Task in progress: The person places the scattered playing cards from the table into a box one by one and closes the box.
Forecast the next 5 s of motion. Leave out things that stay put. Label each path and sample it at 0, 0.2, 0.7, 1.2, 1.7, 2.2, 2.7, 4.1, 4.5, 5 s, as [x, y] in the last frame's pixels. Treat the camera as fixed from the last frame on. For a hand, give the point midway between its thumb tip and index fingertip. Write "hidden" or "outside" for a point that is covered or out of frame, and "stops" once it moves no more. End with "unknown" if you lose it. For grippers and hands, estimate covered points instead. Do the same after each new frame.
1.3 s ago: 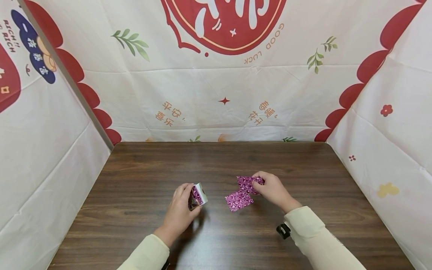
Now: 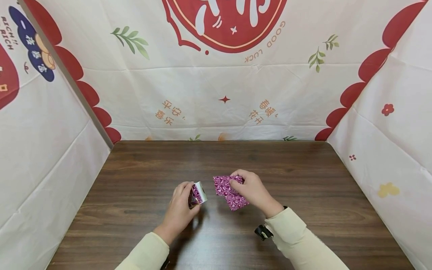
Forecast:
purple patterned playing card: [227, 186] [223, 187] [213, 189] [207, 191] [205, 191] [204, 192] hidden hidden hidden hidden
right hand: [237, 182] [233, 183] [222, 184] [218, 186] [217, 186] [214, 185] [210, 184] [227, 178] [235, 183] [241, 189]

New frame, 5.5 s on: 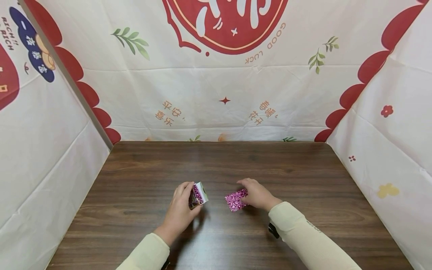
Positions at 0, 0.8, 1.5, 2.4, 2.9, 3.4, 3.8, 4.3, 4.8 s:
purple patterned playing card: [238, 200] [238, 199] [238, 198] [240, 199] [241, 200] [240, 197] [240, 194] [239, 191] [238, 189]
right hand: [246, 191] [247, 196] [248, 198] [252, 197] [254, 197] [253, 196] [251, 193] [249, 189] [248, 186]

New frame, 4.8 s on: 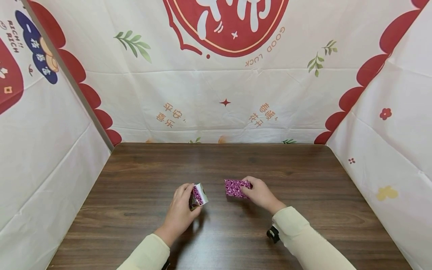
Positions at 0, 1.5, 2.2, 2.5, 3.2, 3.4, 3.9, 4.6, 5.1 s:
purple patterned playing card: [238, 188] [222, 188] [211, 191] [209, 192] [209, 191] [209, 191] [206, 191] stops
right hand: [248, 188] [232, 186] [223, 189] [221, 190] [220, 189] [219, 189] [216, 189] [213, 188] [217, 187]

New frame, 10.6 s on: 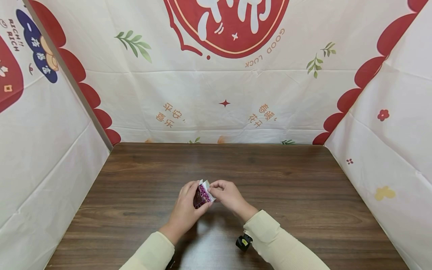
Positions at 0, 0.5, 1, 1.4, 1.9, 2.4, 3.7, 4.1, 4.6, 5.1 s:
left hand: [213, 192] [212, 192] [213, 192] [213, 192] [213, 193] [212, 192] [213, 192] [215, 191] [215, 186] [216, 183]
right hand: [215, 189] [214, 190] [212, 190] [212, 192] [213, 191] [209, 192] [211, 188] [212, 188] [212, 183] [214, 180]

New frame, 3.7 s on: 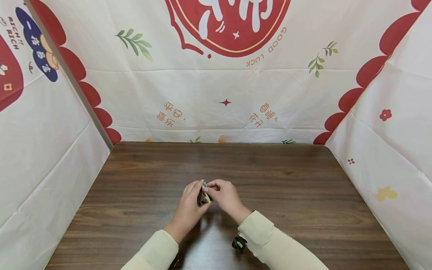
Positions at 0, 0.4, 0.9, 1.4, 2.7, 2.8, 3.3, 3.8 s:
playing card box: [204, 195] [205, 195] [205, 191] [206, 188] [203, 178] stops
left hand: [214, 192] [216, 191] [215, 186] [217, 182] [211, 177] [211, 178] stops
right hand: [212, 188] [212, 187] [213, 183] [214, 179] [231, 182] [232, 182] [232, 185] [234, 186]

